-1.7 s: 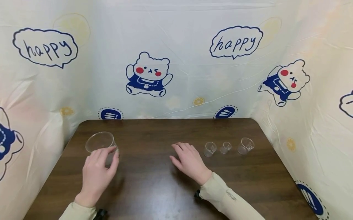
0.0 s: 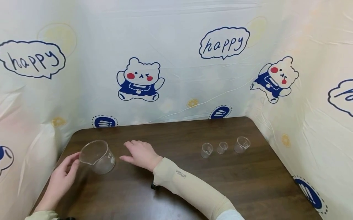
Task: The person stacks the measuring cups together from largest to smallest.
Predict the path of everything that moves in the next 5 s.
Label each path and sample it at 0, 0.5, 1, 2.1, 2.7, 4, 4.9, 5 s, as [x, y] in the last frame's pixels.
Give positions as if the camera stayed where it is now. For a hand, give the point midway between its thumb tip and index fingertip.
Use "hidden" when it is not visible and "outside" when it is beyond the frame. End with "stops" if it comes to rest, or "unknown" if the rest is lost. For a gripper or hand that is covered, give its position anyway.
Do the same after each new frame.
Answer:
large glass beaker: [98, 157] [98, 157] [98, 157] [101, 157] [111, 154] [144, 153] [162, 153] [164, 154]
left hand: [73, 156] [76, 155] [77, 154] [80, 154] [91, 152] [129, 152] [151, 153] [152, 153]
right hand: [117, 151] [105, 155] [100, 157] [99, 155] [109, 152] [144, 150] [163, 151] [165, 151]

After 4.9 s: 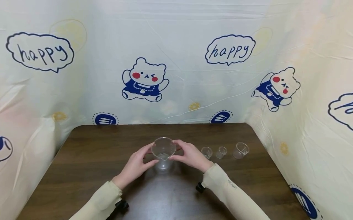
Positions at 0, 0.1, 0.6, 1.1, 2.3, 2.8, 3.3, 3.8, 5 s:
left hand: [152, 153] [153, 153] [158, 153] [161, 153] [164, 153] stops
right hand: [164, 151] [166, 151] [170, 151] [170, 151] [171, 152] [183, 151] [199, 150] [217, 149] [239, 149]

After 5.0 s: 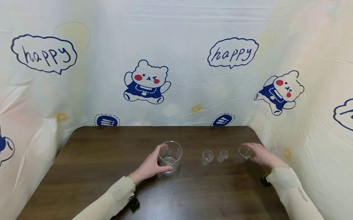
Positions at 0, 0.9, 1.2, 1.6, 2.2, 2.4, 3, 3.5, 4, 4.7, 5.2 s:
medium glass beaker: [243, 154] [244, 155] [245, 154] [244, 154] [237, 155] [234, 155] [223, 154] [212, 152] [200, 152] [184, 147] [175, 146]
right hand: [241, 153] [241, 155] [241, 155] [240, 154] [233, 154] [229, 154] [219, 153] [208, 152] [195, 150] [180, 145] [171, 144]

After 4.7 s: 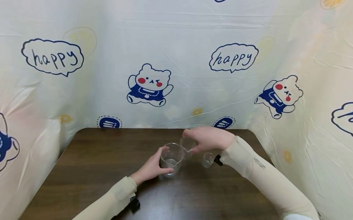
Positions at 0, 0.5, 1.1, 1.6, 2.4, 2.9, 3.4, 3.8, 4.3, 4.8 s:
medium glass beaker: [188, 147] [179, 147] [174, 151] [172, 155] [171, 159] [170, 161] stops
right hand: [182, 146] [173, 145] [169, 150] [167, 154] [165, 157] [164, 159] [164, 159] [164, 159] [164, 158] [167, 154]

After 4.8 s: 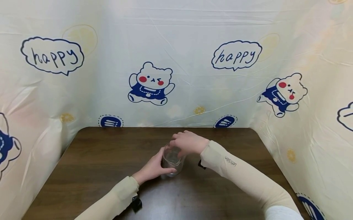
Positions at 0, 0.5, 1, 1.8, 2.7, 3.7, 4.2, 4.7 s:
right hand: [169, 153] [176, 149] [185, 148] [199, 150] [208, 156] [206, 157] stops

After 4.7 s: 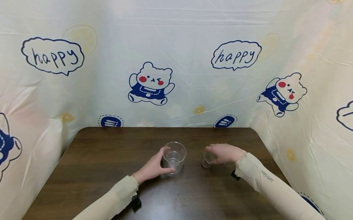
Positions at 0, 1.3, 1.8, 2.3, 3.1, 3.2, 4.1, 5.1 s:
small glass beaker: [208, 159] [205, 153] [201, 150] [194, 149] [182, 146] [180, 146] [175, 152] [173, 157]
right hand: [204, 158] [201, 152] [196, 149] [189, 148] [176, 146] [175, 146] [169, 152] [167, 156]

